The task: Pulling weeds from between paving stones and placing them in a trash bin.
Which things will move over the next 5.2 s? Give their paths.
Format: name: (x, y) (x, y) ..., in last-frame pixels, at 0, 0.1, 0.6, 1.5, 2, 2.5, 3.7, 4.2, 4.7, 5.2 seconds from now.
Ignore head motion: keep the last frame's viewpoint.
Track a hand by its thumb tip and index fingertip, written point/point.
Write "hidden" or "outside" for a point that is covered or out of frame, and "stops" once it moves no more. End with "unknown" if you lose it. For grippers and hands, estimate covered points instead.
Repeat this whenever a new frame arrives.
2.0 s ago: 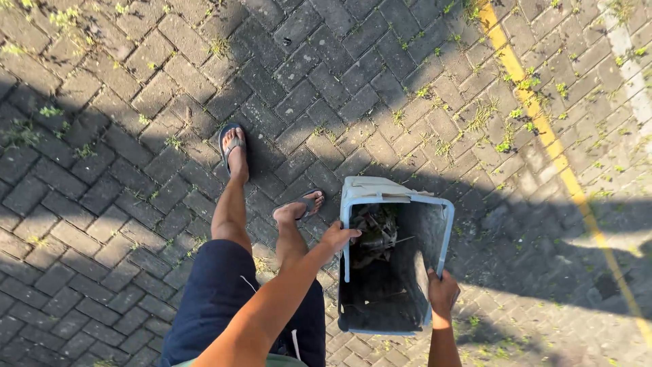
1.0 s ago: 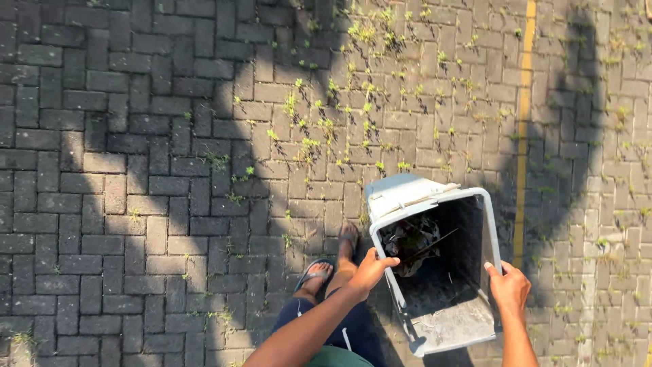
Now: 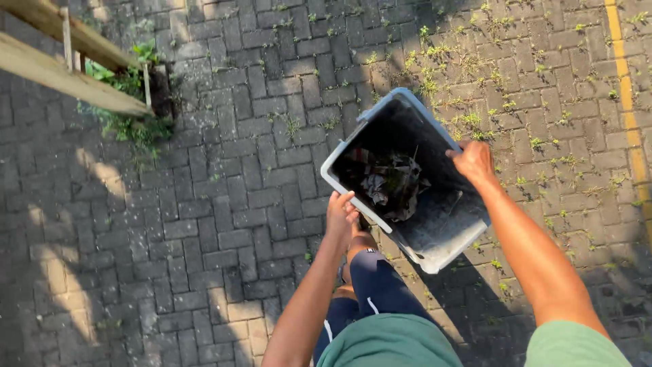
gray plastic trash bin: (405, 180) (388, 161) (272, 66) (228, 24) (225, 75) (225, 75) hidden hidden hidden hidden
left hand: (350, 194)/(346, 195) (333, 177)/(329, 177) (212, 63)/(216, 63) (189, 6)/(187, 8) (210, 79)/(214, 62) (312, 224)/(323, 219) outside (331, 355)/(335, 349) (334, 349)/(335, 342) (334, 348)/(335, 341)
right hand: (447, 155)/(457, 148) (429, 140)/(439, 135) (310, 72)/(318, 73) (234, 66)/(254, 63) (271, 161)/(275, 163) (341, 261)/(342, 257) outside (365, 303)/(366, 303) (374, 300)/(375, 304) (368, 296)/(364, 297)

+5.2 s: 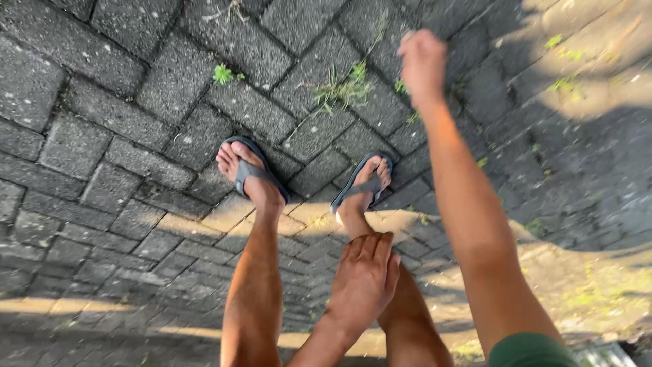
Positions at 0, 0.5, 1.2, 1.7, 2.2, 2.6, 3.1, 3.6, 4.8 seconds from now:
left hand: (395, 260)/(388, 236) (387, 262)/(379, 237) (370, 266)/(361, 240) (360, 266)/(350, 238) (343, 263)/(335, 237) (275, 245)/(264, 221) (315, 246)/(305, 222) (364, 256)/(355, 232) (394, 258)/(385, 235)
right hand: (408, 46)/(399, 57) (355, 54)/(352, 69) (363, 56)/(356, 75) (373, 66)/(365, 84) (310, 65)/(306, 70) (214, 64)/(224, 91) (279, 103)/(278, 99) (350, 110)/(333, 87) (400, 95)/(402, 91)

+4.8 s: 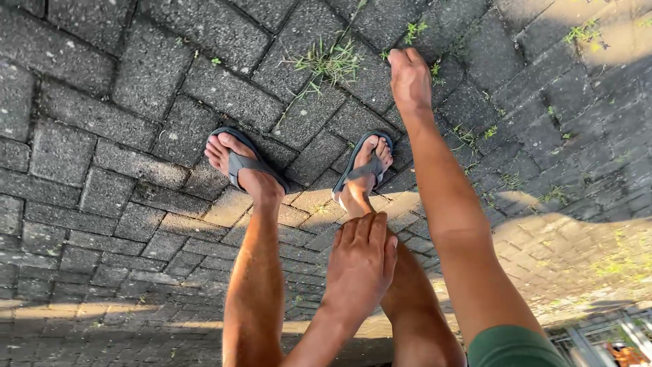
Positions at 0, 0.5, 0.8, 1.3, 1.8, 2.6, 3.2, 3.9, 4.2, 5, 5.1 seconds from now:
bunch of small green weeds: hidden (415, 35) (413, 26) (452, 77) (419, 78) (405, 79) (420, 91) (403, 79) (401, 94) stops
left hand: (393, 240)/(382, 215) (403, 237)/(392, 211) (407, 234)/(395, 209) (415, 234)/(404, 209) (423, 242)/(414, 218) (427, 248)/(418, 223) (428, 251)/(421, 227) (425, 253)/(416, 230) stops
right hand: (394, 58)/(395, 53) (412, 41)/(426, 21) (417, 30)/(418, 25) (454, 71)/(459, 60) (405, 88)/(422, 75) (410, 85)/(411, 85) (421, 96)/(423, 81) (408, 87)/(409, 86) (406, 78)/(407, 92) (401, 82)/(412, 90) (403, 83)/(412, 89)

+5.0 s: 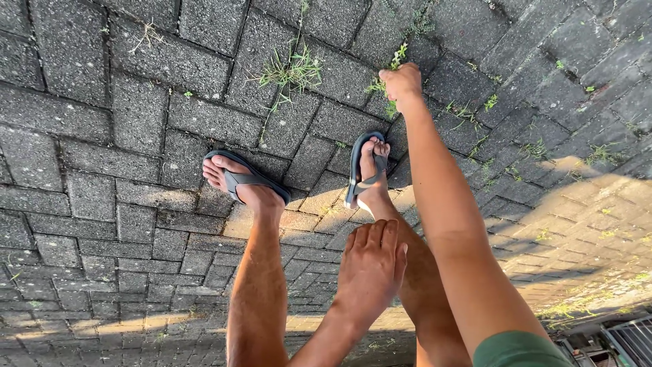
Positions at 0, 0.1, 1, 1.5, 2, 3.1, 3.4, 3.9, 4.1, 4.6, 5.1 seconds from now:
bunch of small green weeds: (385, 86) (386, 83) (486, 34) (410, 94) (388, 89) (395, 91) (390, 85) (411, 72) (405, 76) (424, 46) (407, 87)
left hand: (403, 248)/(392, 223) (403, 248)/(392, 224) (424, 201)/(415, 170) (374, 170)/(379, 153) (367, 180)/(375, 164) (367, 172)/(373, 156) (371, 166)/(375, 155) (361, 152)/(370, 136) (362, 153)/(370, 135) (368, 149)/(376, 130) (370, 151)/(374, 133)
right hand: (380, 70)/(394, 75) (383, 70)/(394, 74) (463, 35)/(468, 32) (400, 92)/(415, 77) (391, 83)/(395, 83) (388, 85)/(400, 80) (393, 84)/(401, 83) (403, 70)/(420, 61) (418, 55)/(422, 49) (414, 45)/(442, 26) (432, 49)/(436, 23)

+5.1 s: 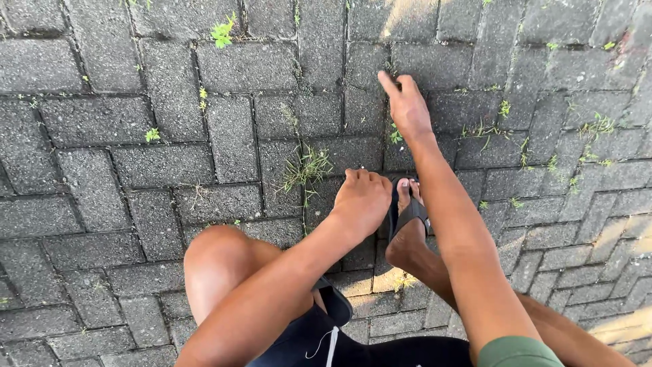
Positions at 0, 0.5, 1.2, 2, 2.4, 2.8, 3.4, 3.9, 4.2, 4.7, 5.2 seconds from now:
bunch of small green weeds: (394, 133) (396, 131) (382, 101) (398, 131) (406, 118) (415, 103) (393, 117) (348, 90) (366, 81) (348, 81) (321, 92)
left hand: (378, 199)/(375, 182) (381, 198)/(378, 183) (379, 202)/(377, 183) (380, 201)/(378, 184) (378, 201)/(375, 185) (381, 202)/(378, 189) (380, 204)/(380, 186) (383, 201)/(383, 182) (383, 199)/(375, 186) (375, 201)/(369, 180) (360, 202)/(358, 178)
right hand: (397, 94)/(388, 76) (387, 89)/(390, 71) (381, 98)/(390, 86) (399, 91)/(397, 84) (385, 85)/(394, 91) (414, 93)/(412, 88) (392, 116)/(394, 108) (351, 90)/(351, 84) (361, 77)/(364, 73) (349, 80)/(353, 76) (313, 91)/(314, 78)

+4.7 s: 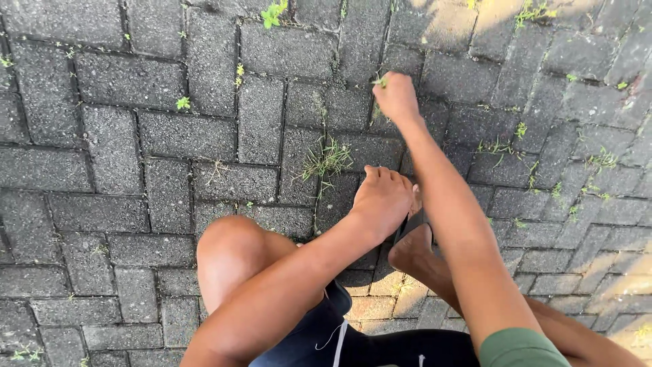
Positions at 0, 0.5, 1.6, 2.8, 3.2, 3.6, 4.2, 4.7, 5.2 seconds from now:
bunch of small green weeds: (380, 84) (356, 90) hidden (286, 24) (302, 41) (265, 41) (239, 86) (245, 73) (186, 121)
left hand: (400, 199)/(395, 178) (385, 198)/(386, 175) (372, 196)/(370, 175) (317, 199)/(309, 184) (338, 194)/(328, 171) (330, 189)/(321, 163) (353, 185)/(345, 155) (341, 192)/(331, 161) (325, 200)/(315, 176)
right hand: (381, 83)/(385, 80) (349, 88)/(352, 75) (337, 92)/(339, 83) (282, 24)/(279, 2) (289, 33)/(287, 33) (264, 39)/(260, 27) (240, 89)/(233, 71) (250, 74)/(241, 65) (195, 116)/(178, 108)

